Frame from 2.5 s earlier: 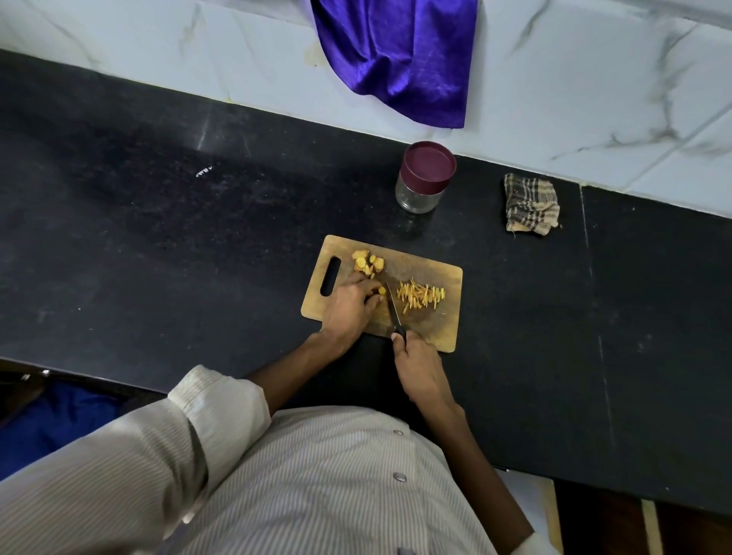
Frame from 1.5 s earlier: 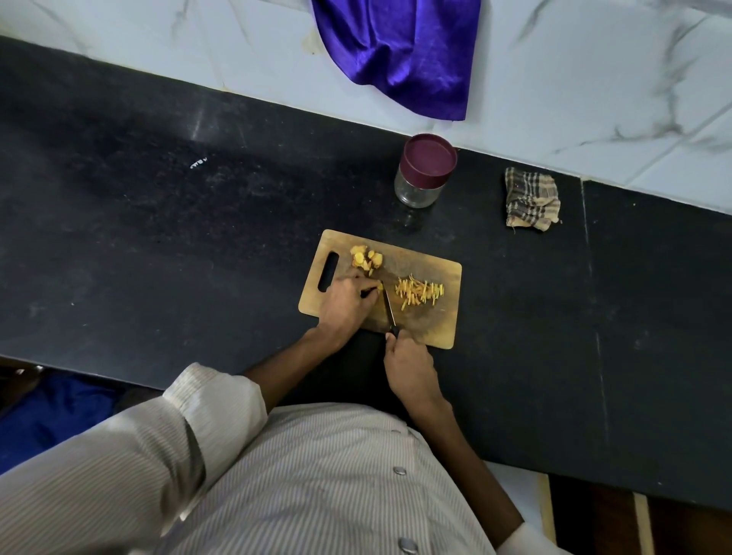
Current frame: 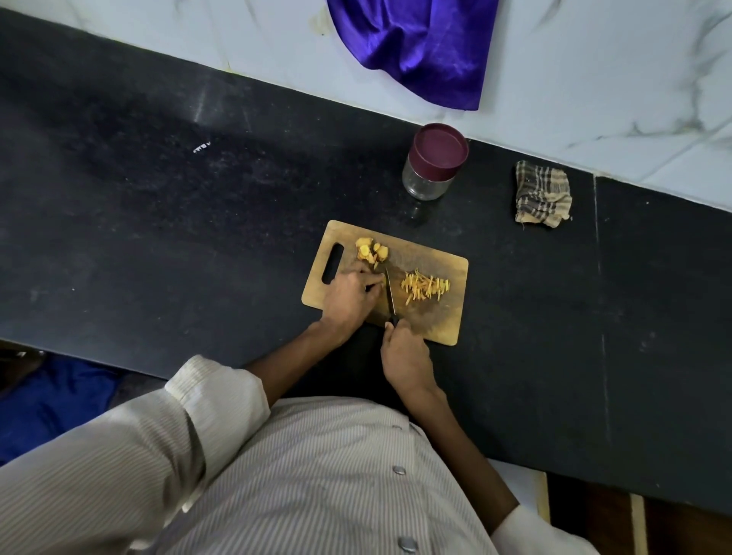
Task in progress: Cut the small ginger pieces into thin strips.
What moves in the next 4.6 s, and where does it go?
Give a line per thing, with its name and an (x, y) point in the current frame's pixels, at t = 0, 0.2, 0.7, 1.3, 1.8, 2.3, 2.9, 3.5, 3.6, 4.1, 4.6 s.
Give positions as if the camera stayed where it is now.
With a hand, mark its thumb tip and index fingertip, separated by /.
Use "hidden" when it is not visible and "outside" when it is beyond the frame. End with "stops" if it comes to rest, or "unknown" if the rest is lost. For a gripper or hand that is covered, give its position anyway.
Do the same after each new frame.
small black-handled knife: (392, 308) (393, 313) (403, 310) (392, 309) (391, 313) (400, 312) (390, 308) (390, 310) (389, 312) (403, 317) (400, 335)
right hand: (388, 321)/(393, 332) (389, 329)/(395, 339) (397, 324)/(398, 338) (388, 320)/(389, 333) (386, 326)/(389, 339) (391, 322)/(391, 337) (385, 320)/(386, 336) (387, 322)/(391, 333) (385, 325)/(390, 337) (398, 330)/(393, 349) (402, 343)/(399, 366)

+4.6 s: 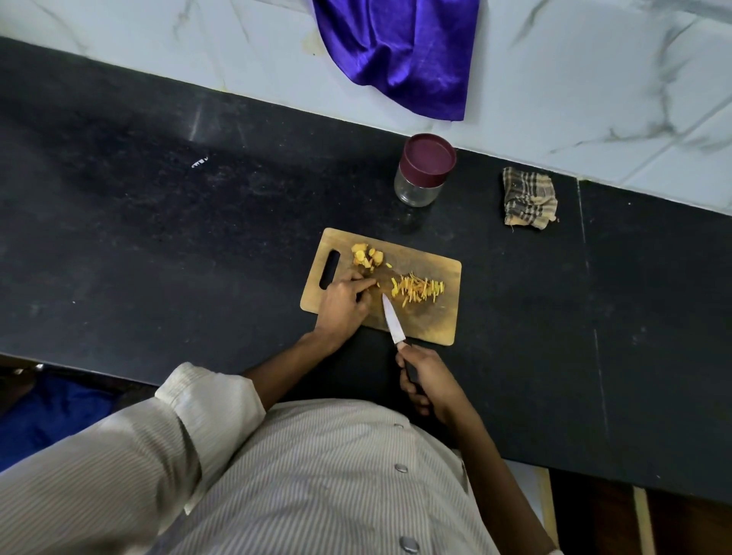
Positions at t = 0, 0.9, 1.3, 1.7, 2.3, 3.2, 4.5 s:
small black-handled knife: (398, 335) (390, 290) (407, 307) (413, 301) (416, 301) (415, 305) (400, 311)
ginger slice: hidden hidden hidden hidden hidden (363, 242) (381, 286)
left hand: (364, 290)/(373, 277) (361, 290)/(369, 276) (362, 289)/(370, 277) (356, 255)/(360, 244) (362, 241)/(361, 240) (360, 241)/(360, 235) (377, 287)/(382, 268)
right hand: (400, 343)/(398, 366) (386, 298)/(380, 317) (402, 314)/(397, 330) (412, 311)/(405, 323) (413, 311)/(406, 325) (411, 316)/(404, 323) (392, 324)/(393, 330)

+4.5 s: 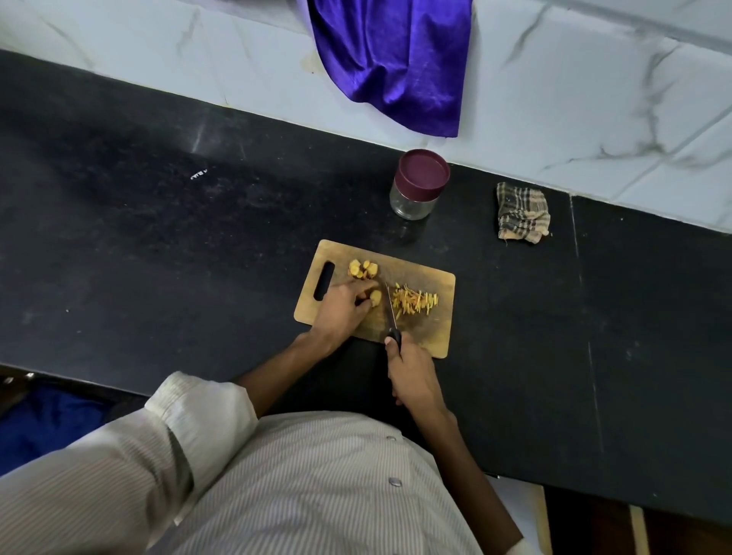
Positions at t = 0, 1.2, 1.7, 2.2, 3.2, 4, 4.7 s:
left hand: (371, 299)/(377, 279) (371, 301)/(373, 288) (372, 301)/(368, 292) (376, 300)/(373, 299) (377, 301)/(374, 287) stops

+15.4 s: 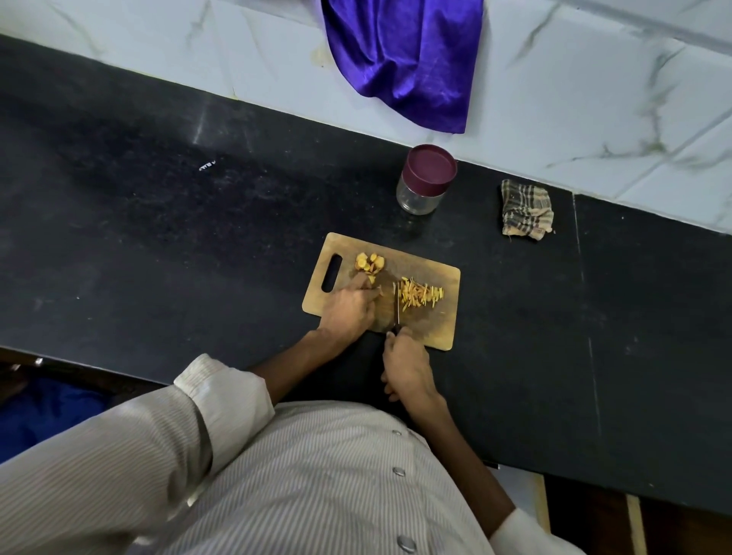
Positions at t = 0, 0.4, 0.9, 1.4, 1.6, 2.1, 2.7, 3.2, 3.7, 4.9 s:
small black-handled knife: (397, 318) (381, 319) (395, 318) (396, 315) (396, 315) (400, 316) (403, 318) (401, 317) (399, 316) (394, 311)
ginger slice: (371, 278) (371, 278) (371, 278) (371, 278) (370, 280) (368, 273) (380, 291) stops
left hand: (370, 299)/(376, 289) (359, 294)/(371, 285) (362, 297)/(375, 294) (342, 281)/(348, 269) (367, 285)/(366, 273) (364, 270)/(363, 269) (370, 291)/(375, 283) (379, 293)/(380, 280) stops

